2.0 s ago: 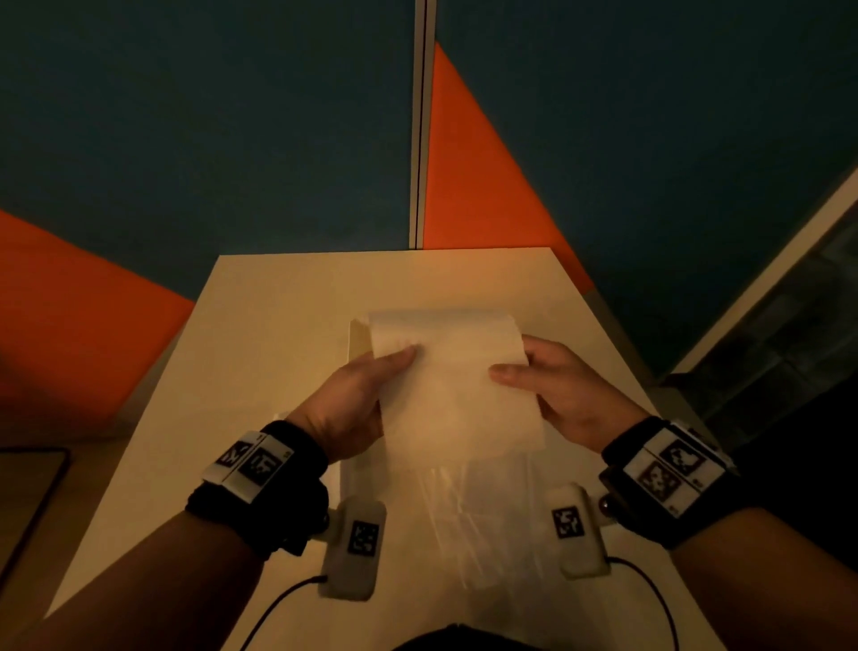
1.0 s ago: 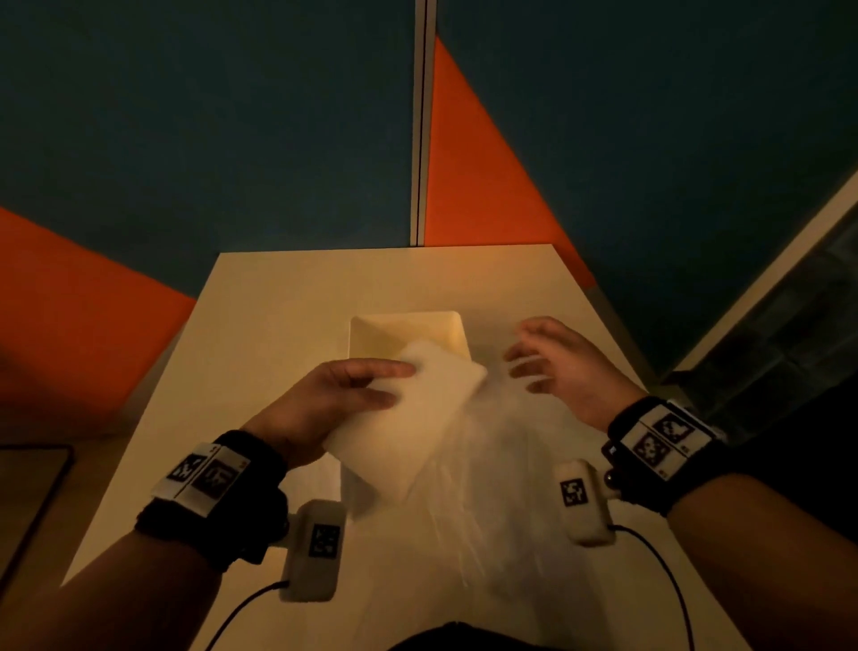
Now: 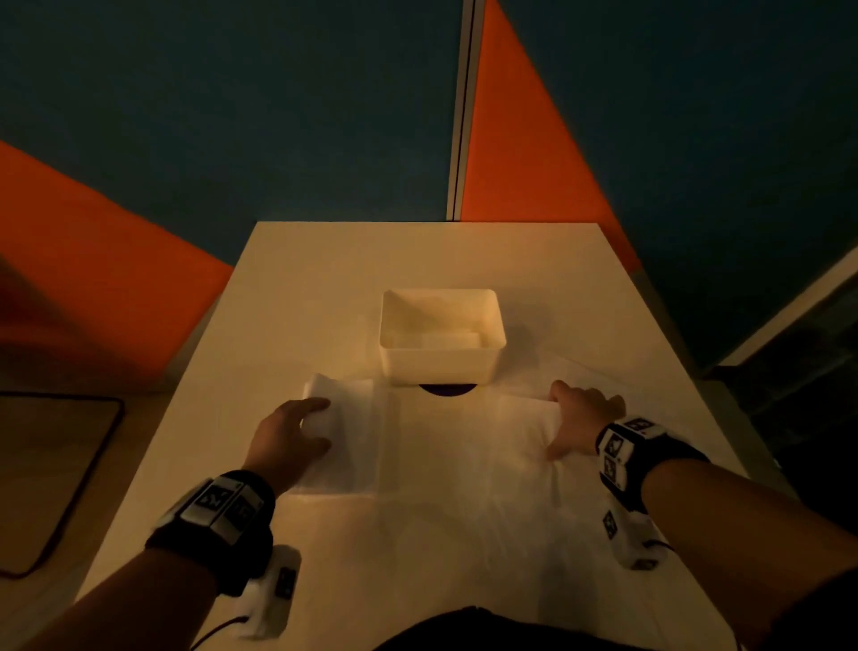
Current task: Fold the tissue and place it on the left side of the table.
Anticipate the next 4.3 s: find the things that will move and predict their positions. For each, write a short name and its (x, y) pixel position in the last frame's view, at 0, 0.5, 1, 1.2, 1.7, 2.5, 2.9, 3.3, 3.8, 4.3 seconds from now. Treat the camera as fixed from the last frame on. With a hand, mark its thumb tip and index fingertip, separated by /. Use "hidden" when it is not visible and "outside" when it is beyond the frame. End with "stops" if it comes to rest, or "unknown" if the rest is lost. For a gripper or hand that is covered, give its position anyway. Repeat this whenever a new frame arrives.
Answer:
white tissue: (338, 435) (347, 461) hidden hidden hidden hidden hidden hidden hidden hidden
white tissue: (534, 450) (554, 411) (495, 350) (481, 348) (511, 397) (357, 423) (340, 436) (341, 437) (347, 459) (347, 459)
white tissue: hidden hidden hidden hidden hidden hidden hidden (577, 413) (562, 397) (476, 317)
left hand: (326, 445)/(327, 403) (381, 418)/(372, 390) (470, 331)/(484, 335) (449, 330)/(463, 321) (451, 362)/(481, 356) (359, 392)/(360, 360) (328, 431)/(325, 393) (325, 433)/(321, 397) (366, 403)/(357, 372) (485, 326)/(511, 334)
right hand: (541, 457)/(552, 406) (556, 383)/(561, 386) (529, 307)/(516, 297) (524, 337)/(512, 314) (544, 337)/(552, 348) (560, 467)/(558, 410) (565, 452)/(557, 413) (567, 440)/(556, 418) (567, 377)/(566, 397) (473, 331)/(456, 333)

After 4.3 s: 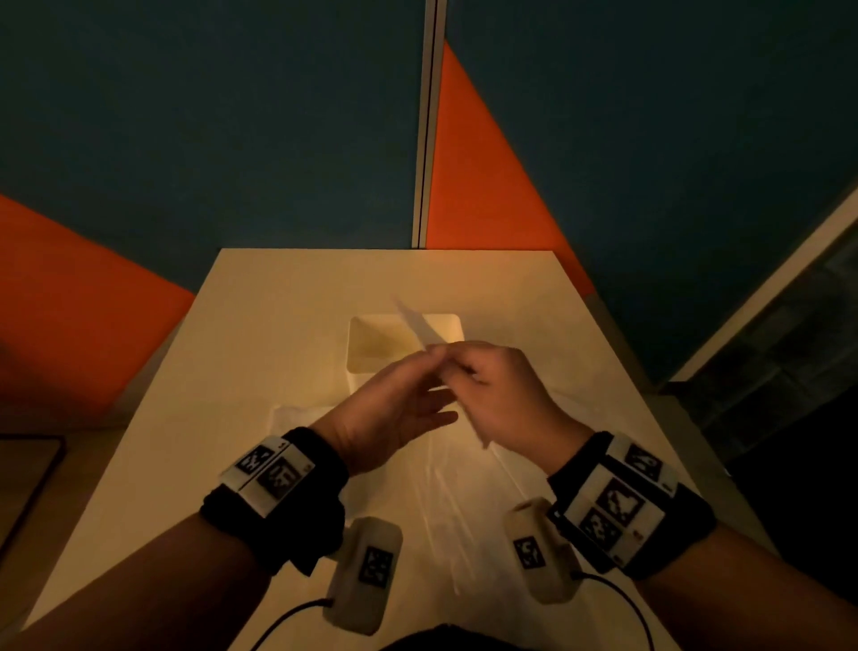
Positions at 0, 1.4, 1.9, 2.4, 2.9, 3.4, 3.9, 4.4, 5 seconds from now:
white tissue: (436, 342) (464, 433) (400, 429) (314, 457) (309, 457) (304, 437) (304, 437) (304, 437) hidden
white tissue: hidden hidden hidden hidden (539, 465) (532, 450) (455, 443) (439, 390) (472, 428)
left hand: (446, 351)/(471, 357) (431, 393)/(450, 389) (397, 404)/(412, 368) (302, 437)/(307, 404) (296, 459)/(292, 419) (292, 464)/(284, 426) (443, 456)/(447, 424) (421, 368)/(430, 379) (398, 384)/(438, 387)
right hand: (435, 355)/(420, 357) (492, 384)/(503, 397) (502, 388)/(493, 372) (504, 498)/(509, 439) (517, 491)/(547, 424) (535, 447)/(541, 446) (452, 432)/(438, 415) (475, 383)/(467, 359) (492, 375)/(486, 378)

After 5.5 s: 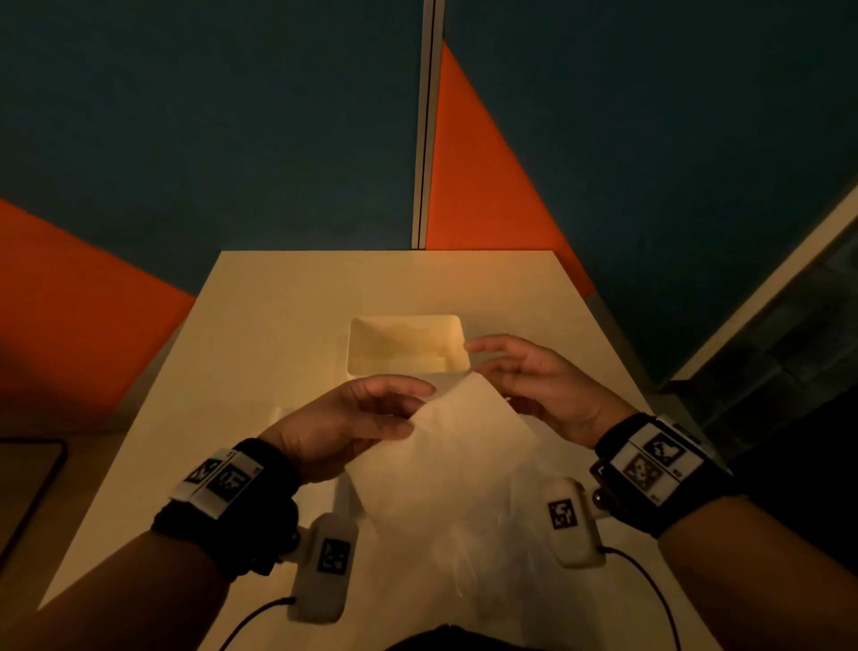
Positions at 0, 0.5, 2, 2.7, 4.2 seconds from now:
white tissue: (442, 454) (322, 462) (320, 480) (320, 480) hidden
white tissue: hidden hidden hidden (431, 370) (431, 450)
left hand: (417, 442)/(435, 400) (308, 448)/(317, 418) (330, 436)/(327, 403) (424, 365)/(458, 400) (395, 421)/(425, 404)
right hand: (484, 378)/(465, 350) (524, 479)/(502, 468) (537, 459)/(525, 422) (400, 443)/(384, 396) (483, 360)/(463, 352)

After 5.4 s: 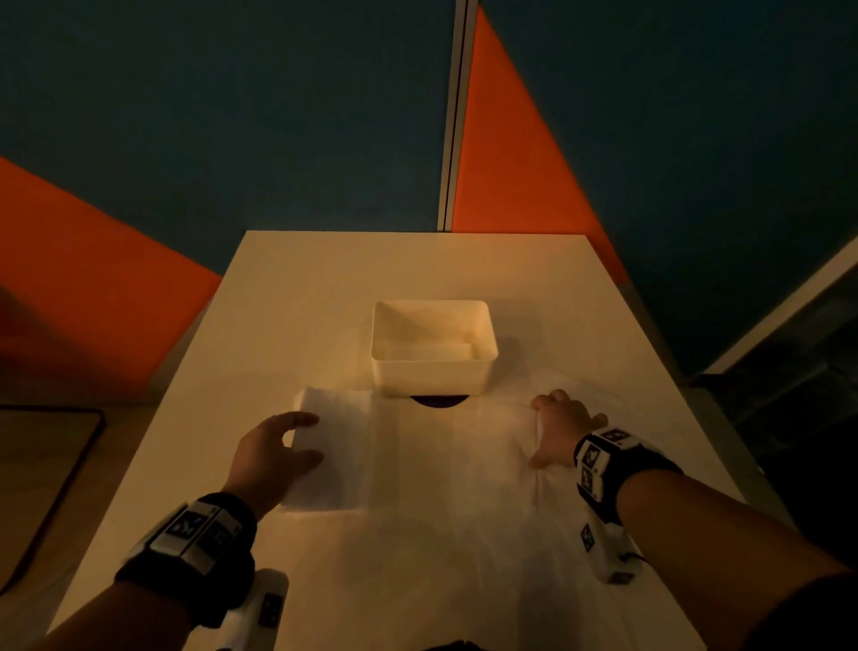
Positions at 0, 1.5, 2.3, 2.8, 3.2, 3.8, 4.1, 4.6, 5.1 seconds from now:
white tissue: (331, 450) (316, 412) hidden hidden hidden hidden hidden hidden hidden
white tissue: hidden (460, 379) (457, 435) (387, 418) (336, 450) (325, 448) (328, 410) stops
white tissue: hidden hidden hidden hidden hidden (571, 428) (560, 400) (483, 378) (479, 389)
left hand: (319, 456)/(318, 421) (426, 382)/(448, 385) (417, 395)/(452, 385) (369, 397)/(384, 374) (323, 458)/(328, 417) (315, 455)/(318, 411) (373, 419)/(368, 377) (489, 359)/(504, 353) (438, 342)/(465, 351)
right hand: (525, 462)/(533, 407) (512, 362)/(501, 351) (504, 366)/(504, 378) (563, 395)/(564, 376) (536, 510)/(544, 426) (552, 464)/(544, 437) (564, 398)/(567, 412) (489, 334)/(460, 338) (533, 366)/(515, 352)

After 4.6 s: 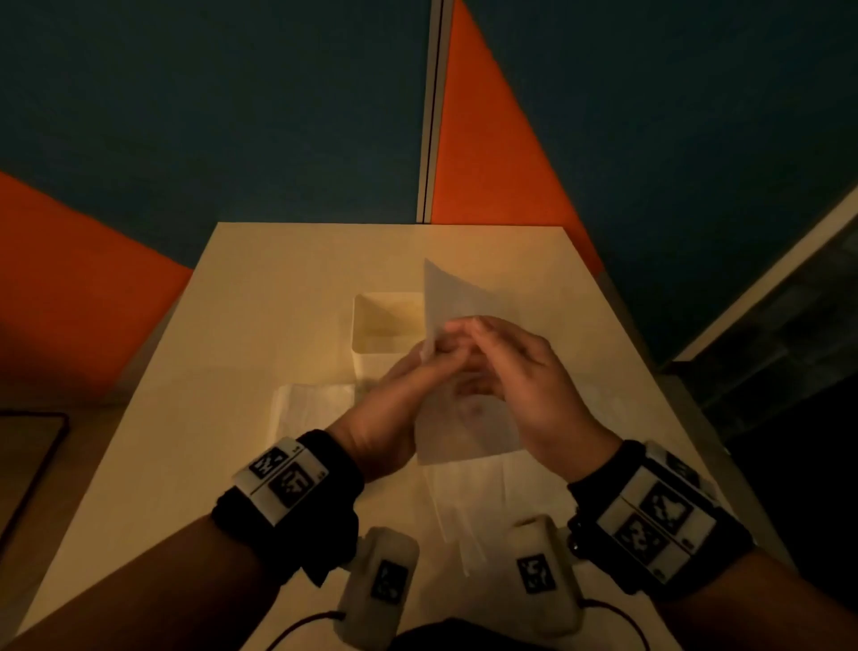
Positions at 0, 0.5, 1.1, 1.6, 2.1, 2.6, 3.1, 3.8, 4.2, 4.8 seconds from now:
white tissue: (466, 369) (462, 381) (503, 386) (434, 399) (322, 444) (313, 442) (305, 405) (305, 405) hidden hidden
white tissue: hidden hidden hidden hidden (527, 439) (527, 439) (502, 402) (435, 321) (466, 366) (488, 376)
left hand: (472, 350)/(487, 344) (420, 334)/(448, 342) (422, 350)/(452, 353) (404, 388)/(420, 360) (308, 443)/(304, 401) (300, 447)/(288, 402) (398, 410)/(397, 376) (420, 311)/(453, 314) (422, 318)/(451, 323) (402, 338)/(445, 346)
right hand: (472, 325)/(443, 329) (515, 356)/(497, 343) (541, 341)/(543, 351) (496, 397)/(488, 369) (503, 502)/(489, 433) (506, 490)/(488, 435) (529, 393)/(530, 412) (443, 369)/(422, 324) (505, 333)/(489, 321) (534, 327)/(542, 334)

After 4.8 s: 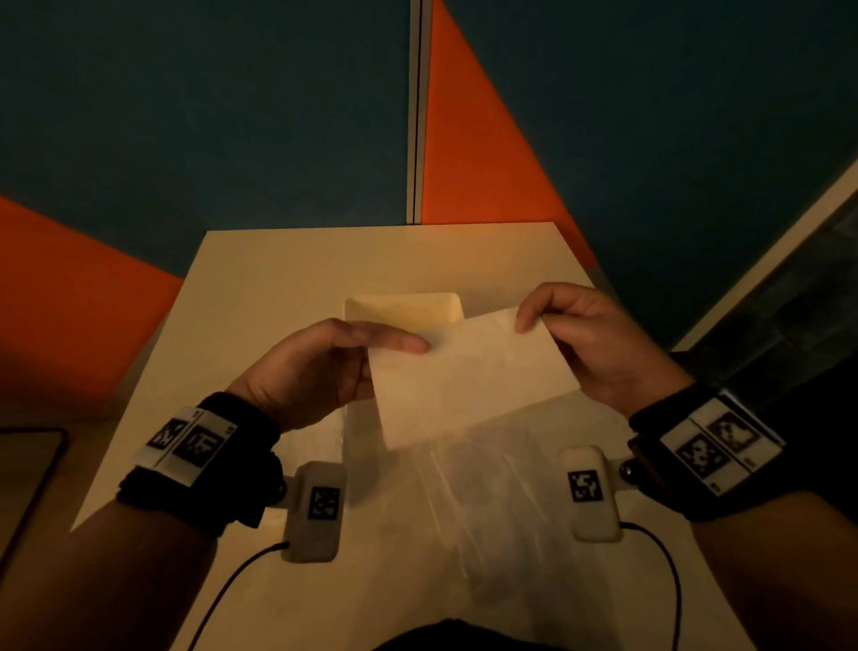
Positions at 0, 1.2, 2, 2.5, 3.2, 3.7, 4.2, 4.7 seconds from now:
white tissue: (469, 380) (310, 453) (297, 409) (297, 409) hidden hidden hidden hidden
white tissue: hidden hidden (490, 364) (425, 347) (449, 376) (469, 413) (360, 418) (305, 450)
left hand: (382, 346)/(429, 350) (303, 452)/(305, 417) (440, 404)/(434, 370) (404, 314)/(445, 328) (420, 349)/(430, 336) (417, 364)/(441, 361) (343, 391)/(353, 370) (293, 448)/(290, 417)
right hand: (520, 327)/(527, 334) (520, 468)/(522, 410) (496, 348)/(482, 359) (413, 361)/(405, 316) (501, 353)/(481, 324) (505, 352)/(513, 359) (532, 404)/(536, 389) (526, 468)/(559, 434)

